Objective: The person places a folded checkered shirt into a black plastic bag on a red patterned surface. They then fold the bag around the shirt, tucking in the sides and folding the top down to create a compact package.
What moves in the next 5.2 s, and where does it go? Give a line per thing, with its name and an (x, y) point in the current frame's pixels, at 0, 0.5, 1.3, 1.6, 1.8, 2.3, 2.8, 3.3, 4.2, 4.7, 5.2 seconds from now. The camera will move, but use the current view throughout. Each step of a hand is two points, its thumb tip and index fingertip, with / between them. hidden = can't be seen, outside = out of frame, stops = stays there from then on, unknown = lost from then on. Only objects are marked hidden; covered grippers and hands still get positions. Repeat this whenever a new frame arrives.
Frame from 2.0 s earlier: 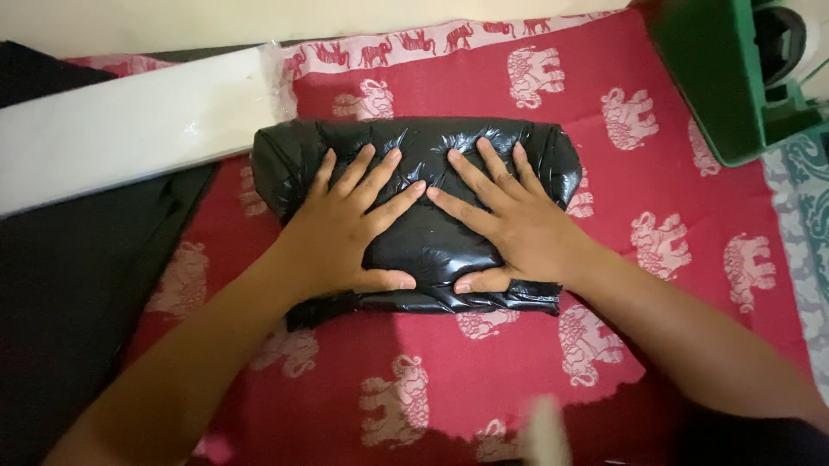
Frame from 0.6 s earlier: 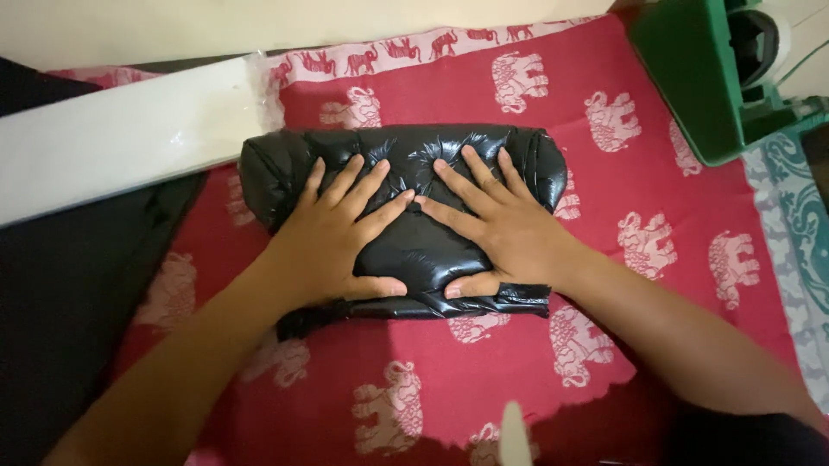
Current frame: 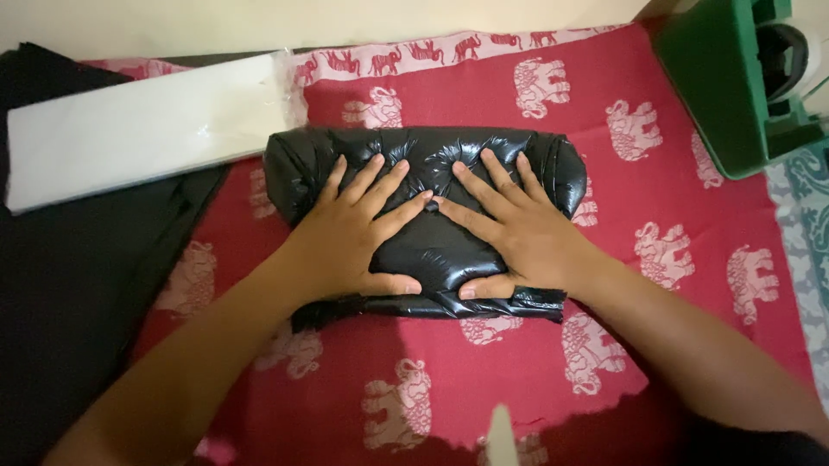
black plastic bag package: (426, 223) (430, 224) (425, 219) (413, 212) (414, 216) (422, 211) (422, 210) (423, 210) (422, 218) (424, 212) (417, 207)
left hand: (418, 292)/(427, 195) (421, 281)/(434, 188) (308, 147)/(277, 177) (286, 144)/(281, 165) (271, 134)/(264, 142) (289, 141)/(270, 147) (285, 128)/(266, 133) (303, 133)/(286, 127) (309, 288)/(270, 216) (374, 240)/(394, 200) (455, 234)/(473, 173)
right hand: (463, 296)/(441, 202) (510, 267)/(465, 174) (551, 150)/(580, 178) (540, 159)/(542, 161) (550, 148)/(556, 169) (546, 156)/(545, 162) (539, 158)/(536, 159) (529, 172)/(522, 154) (545, 275)/(563, 238) (553, 283)/(543, 263) (524, 303)/(517, 280)

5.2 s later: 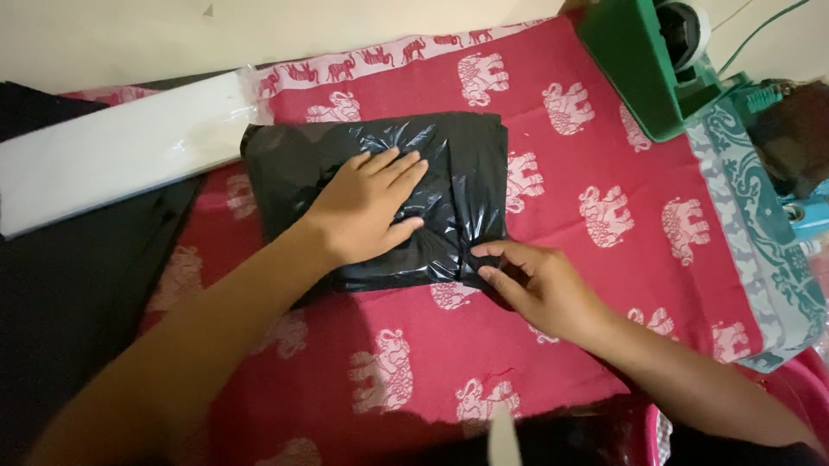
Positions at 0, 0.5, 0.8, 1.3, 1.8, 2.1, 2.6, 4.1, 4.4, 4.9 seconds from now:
left hand: (417, 223)/(426, 164) (404, 251)/(400, 215) (397, 303)/(384, 227) (341, 184)/(319, 121) (342, 296)/(304, 213) (350, 299)/(313, 214) (348, 303)/(307, 257) (341, 324)/(305, 300) (338, 299)/(294, 310) (321, 297)/(284, 324)
right hand: (485, 276)/(477, 256) (464, 311)/(473, 266) (480, 269)/(474, 257) (473, 203)/(466, 160) (441, 288)/(449, 197) (450, 283)/(447, 207) (447, 282)/(462, 200) (440, 310)/(453, 229) (448, 310)/(462, 242) (463, 280)/(472, 259)

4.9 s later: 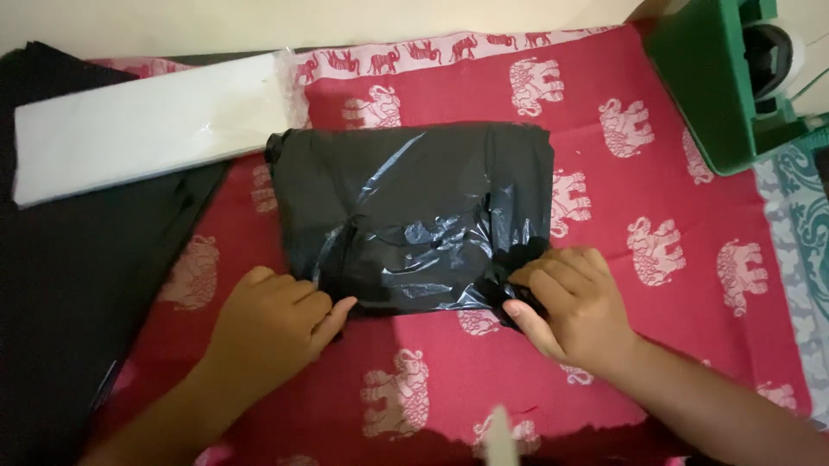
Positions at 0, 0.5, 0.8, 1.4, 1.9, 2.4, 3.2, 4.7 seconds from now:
left hand: (351, 300)/(311, 324) (431, 337)/(418, 230) (483, 339)/(475, 206) (458, 312)/(461, 236) (402, 280)/(442, 238) (352, 259)/(385, 239) (314, 226)/(347, 202) (353, 239)/(375, 233)
right hand: (505, 304)/(515, 281) (487, 313)/(507, 293) (478, 323)/(503, 299) (587, 161)/(589, 144) (555, 238)/(545, 189) (528, 262)/(502, 232) (521, 238)/(479, 225) (513, 257)/(477, 241)

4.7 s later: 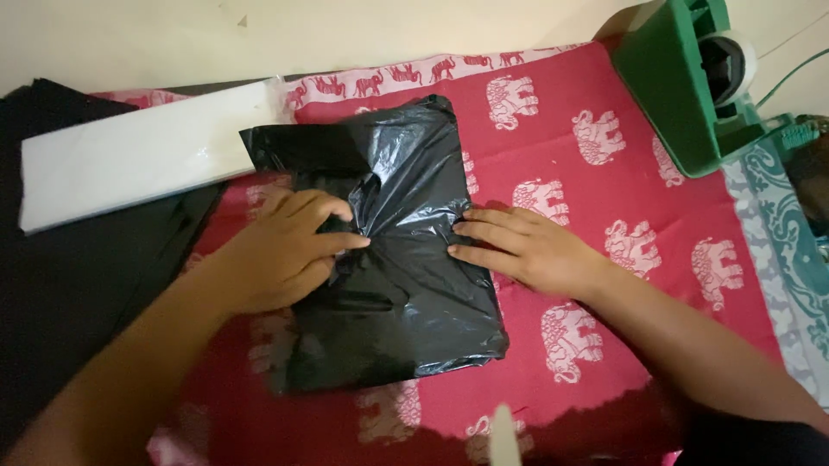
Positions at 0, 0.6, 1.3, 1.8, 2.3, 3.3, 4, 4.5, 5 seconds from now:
black plastic bag package: (392, 246) (391, 246) (397, 243) (388, 249) (392, 171) (391, 185) (379, 194) (383, 225) (381, 232)
left hand: (334, 254)/(356, 248) (295, 312)/(332, 257) (311, 290)/(353, 241) (323, 320)/(355, 251) (323, 200)/(303, 160) (378, 141)/(363, 140) (379, 145)/(362, 144) (372, 168)/(359, 170) (362, 171)/(346, 182)
right hand: (489, 264)/(454, 251) (484, 266)/(451, 250) (494, 267)/(448, 242) (477, 299)/(450, 262) (460, 203)/(453, 183) (464, 148)/(465, 105) (392, 141)/(408, 131) (398, 157)/(411, 162) (381, 176)/(402, 172)

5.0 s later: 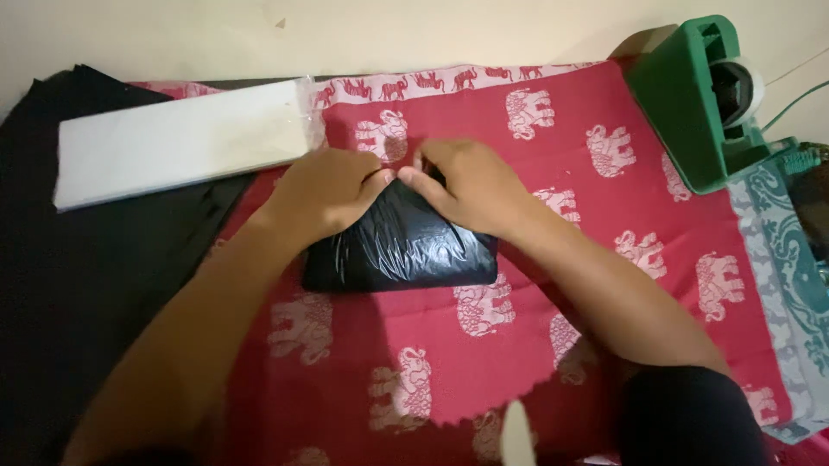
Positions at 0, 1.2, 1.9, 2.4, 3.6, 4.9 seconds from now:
black plastic bag package: (400, 233) (402, 246) stops
left hand: (386, 174)/(368, 184) (371, 188)/(353, 213) (368, 188)/(347, 219) stops
right hand: (405, 178)/(424, 176) (415, 180)/(433, 211) stops

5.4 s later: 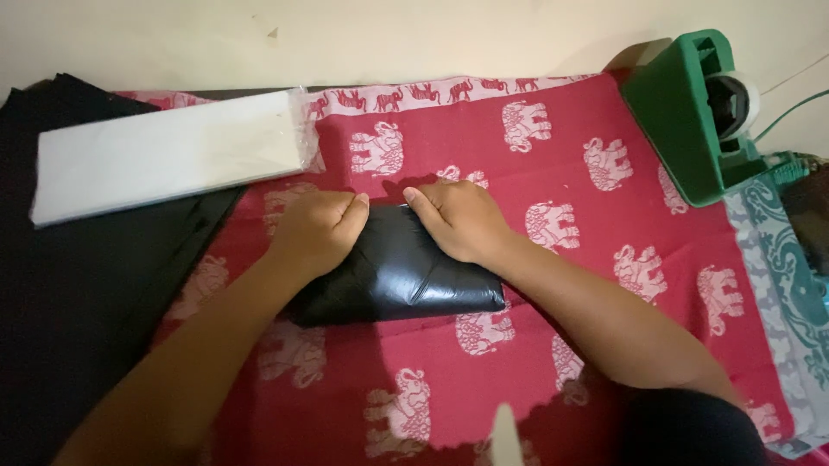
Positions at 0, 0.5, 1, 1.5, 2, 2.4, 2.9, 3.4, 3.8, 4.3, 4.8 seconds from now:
black plastic bag package: (394, 261) (396, 262) (399, 265) (401, 271) (406, 289) (400, 205) (397, 183) (407, 179) (399, 179) stops
left hand: (363, 199)/(341, 233) (365, 198)/(342, 230) (365, 201)/(345, 219) (363, 208)/(337, 214) (352, 248)/(334, 250) (347, 211)/(340, 184) (372, 239)/(344, 231) (390, 159)/(384, 136) (396, 178)/(390, 125) (392, 177)/(386, 134) (391, 177)/(386, 134)
right hand: (410, 193)/(430, 221) (410, 193)/(430, 221) (415, 195)/(429, 216) (425, 221)/(431, 221) (442, 243)/(439, 228) (470, 204)/(471, 188) (432, 222)/(453, 209) (395, 183)/(393, 133) (402, 198)/(392, 144) stops

